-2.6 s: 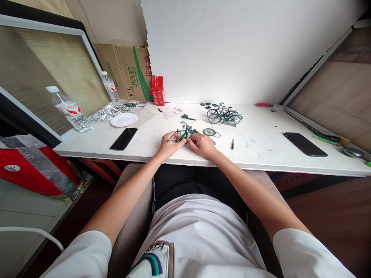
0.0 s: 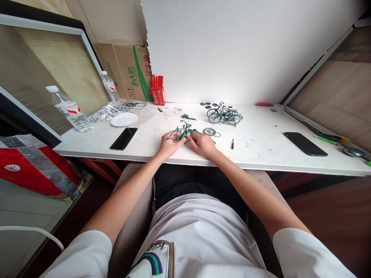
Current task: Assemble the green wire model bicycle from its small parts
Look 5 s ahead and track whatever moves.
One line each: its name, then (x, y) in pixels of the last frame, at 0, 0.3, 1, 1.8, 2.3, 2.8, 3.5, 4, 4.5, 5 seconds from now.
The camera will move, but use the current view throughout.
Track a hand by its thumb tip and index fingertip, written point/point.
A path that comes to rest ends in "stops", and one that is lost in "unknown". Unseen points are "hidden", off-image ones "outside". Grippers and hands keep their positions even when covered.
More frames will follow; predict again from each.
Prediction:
partly assembled green wire bicycle: (183, 133) (182, 133) (183, 134) (189, 139) (189, 139) (195, 137) (198, 136) (198, 138) stops
left hand: (186, 139)/(182, 138) (185, 138)/(181, 138) (188, 139)/(185, 137) (187, 136)/(188, 135) (191, 135)/(184, 129) (196, 133)/(194, 127) (202, 133)/(196, 123) (202, 134)/(194, 125) (198, 132)/(193, 123) (200, 135)/(195, 125)
right hand: (188, 138)/(191, 142) (188, 139)/(189, 139) (189, 136)/(190, 140) (193, 132)/(190, 136) (192, 133)/(190, 136) (196, 127)/(192, 130) (197, 130)/(197, 127) (195, 130)/(191, 130) (199, 130)/(196, 128) (200, 130)/(197, 132)

